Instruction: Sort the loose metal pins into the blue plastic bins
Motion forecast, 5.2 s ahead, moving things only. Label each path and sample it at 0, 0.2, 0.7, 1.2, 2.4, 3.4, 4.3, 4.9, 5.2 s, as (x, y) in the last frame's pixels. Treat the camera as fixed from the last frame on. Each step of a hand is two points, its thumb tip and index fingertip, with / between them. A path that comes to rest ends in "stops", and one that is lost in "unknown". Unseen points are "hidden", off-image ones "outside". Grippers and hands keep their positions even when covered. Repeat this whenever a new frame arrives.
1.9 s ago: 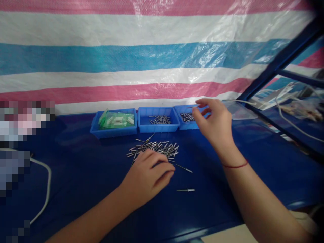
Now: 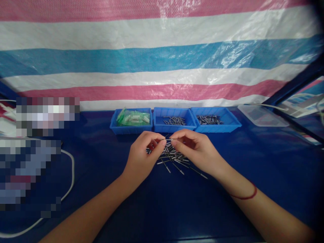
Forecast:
silver metal pin: (168, 140) (172, 139) (217, 121) hidden hidden hidden hidden hidden hidden
silver metal pin: hidden hidden hidden hidden (167, 143) (192, 122) hidden hidden hidden
silver metal pin: (200, 174) (200, 174) (200, 174) (200, 174) (200, 174) (200, 174) (198, 184) (168, 147) (166, 144)
left hand: (163, 143)/(165, 143) (163, 143)/(166, 143) (167, 150)/(172, 144) (180, 173)/(180, 171) (164, 142)/(165, 142) (165, 147)/(168, 145) (196, 182)/(192, 184) (162, 149)/(169, 146) (166, 145)/(163, 137)
right hand: (172, 143)/(170, 143) (176, 143)/(174, 141) (208, 115)/(204, 113) (188, 128)/(187, 119) (170, 146)/(166, 151) (196, 121)/(194, 124) (191, 125)/(191, 120) (172, 151)/(171, 156) (169, 150)/(166, 155)

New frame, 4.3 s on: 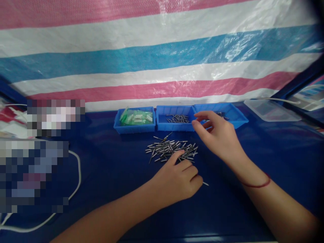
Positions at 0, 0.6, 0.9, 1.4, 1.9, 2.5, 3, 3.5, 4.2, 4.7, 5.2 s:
silver metal pin: (203, 182) (172, 145) (169, 142) (170, 140) (170, 142) (171, 139) (201, 117) (223, 104) hidden hidden hidden
left hand: (201, 180)/(197, 182) (165, 147)/(173, 145) (169, 143)/(167, 135) (167, 140)/(167, 141) (168, 141)/(167, 142) (165, 140)/(167, 139) (172, 149)/(174, 145) (173, 166)/(173, 167) (173, 145)/(170, 140) (169, 141)/(169, 141) (167, 139)/(167, 139)
right hand: (195, 123)/(194, 118) (176, 149)/(175, 154) (173, 148)/(170, 153) (172, 145)/(167, 146) (171, 147)/(168, 151) (172, 143)/(173, 144) (204, 115)/(203, 122) (223, 106)/(221, 107) (173, 143)/(170, 143) (170, 143)/(169, 146) (169, 146)/(169, 149)

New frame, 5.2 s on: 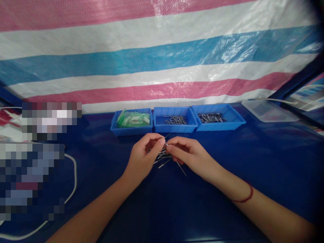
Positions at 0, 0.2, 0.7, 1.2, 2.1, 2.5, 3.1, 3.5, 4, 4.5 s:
silver metal pin: (166, 144) (167, 141) (172, 140) (222, 105) hidden hidden hidden hidden hidden hidden
silver metal pin: hidden hidden hidden hidden hidden (168, 144) (169, 143) (169, 143) (177, 125) (201, 117)
left hand: (164, 141)/(164, 141) (163, 142)/(164, 140) (165, 144)/(167, 143) (172, 165)/(169, 161) (168, 163)/(165, 161) (167, 148)/(167, 152) (169, 147)/(173, 150) (171, 149)/(172, 148) (167, 147)/(164, 136) (167, 158)/(173, 153)
right hand: (165, 148)/(166, 151) (168, 144)/(168, 147) (175, 140)/(178, 145) (229, 104)/(228, 109) (175, 149)/(174, 154) (174, 146)/(169, 148) (172, 146)/(171, 147) (172, 145)/(171, 147) (181, 134)/(179, 138) (210, 114)/(204, 115)

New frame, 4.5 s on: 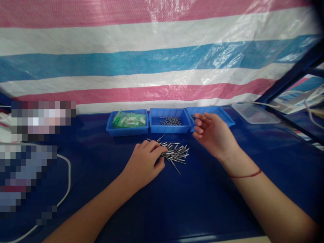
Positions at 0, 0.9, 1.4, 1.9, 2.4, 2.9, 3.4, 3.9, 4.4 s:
silver metal pin: hidden (163, 146) (164, 144) (164, 140) (167, 141) hidden hidden hidden hidden
left hand: (162, 158)/(168, 153) (159, 147)/(160, 147) (162, 145)/(161, 144) (158, 143)/(158, 142) (160, 145)/(162, 146) (167, 164)/(173, 162) (161, 147)/(162, 150) (164, 147)/(165, 149) (162, 146)/(161, 144)
right hand: (203, 116)/(197, 117) (168, 151)/(163, 153) (166, 149)/(161, 150) (167, 143)/(165, 144) (168, 143)/(167, 144) (213, 109)/(214, 105) (173, 141)/(167, 141) (168, 143)/(167, 143) (169, 144)/(164, 143)

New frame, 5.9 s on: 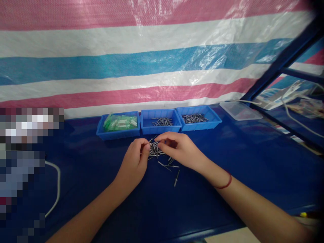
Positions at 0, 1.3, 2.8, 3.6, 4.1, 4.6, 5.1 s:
silver metal pin: hidden hidden (154, 146) (154, 144) (185, 118) hidden hidden
left hand: (148, 146)/(150, 148) (152, 149)/(151, 147) (154, 148)/(157, 151) (155, 152)/(151, 142) (167, 169)/(165, 166) (157, 155)/(156, 156) (155, 150)/(152, 146)
right hand: (159, 145)/(155, 143) (158, 146)/(152, 147) (158, 147)/(155, 146) (158, 144)/(154, 145) (191, 113)/(186, 116) (163, 142)/(161, 146) (156, 152)/(153, 154)

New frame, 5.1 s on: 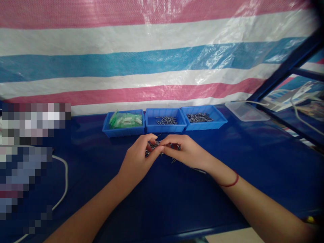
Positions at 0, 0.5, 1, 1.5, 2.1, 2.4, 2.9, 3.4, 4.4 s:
silver metal pin: (158, 144) (160, 143) (162, 140) (167, 130) hidden hidden hidden hidden hidden
silver metal pin: (199, 170) (199, 170) (199, 170) (199, 170) (199, 170) (187, 171) (175, 161) (162, 149) (158, 141)
left hand: (160, 147)/(157, 143) (157, 146)/(157, 147) (156, 145)/(156, 144) (159, 149)/(159, 140) (193, 188)/(201, 178) (184, 177)/(185, 178) (177, 181)/(175, 183) (163, 154)/(160, 153) (158, 142)/(158, 141)
right hand: (161, 149)/(158, 151) (161, 150)/(158, 151) (166, 143)/(163, 143) (178, 125)/(177, 134) (188, 115)/(181, 120) (181, 122)/(176, 125) (175, 127)/(171, 132) (162, 149)/(162, 153) (158, 147)/(157, 151)

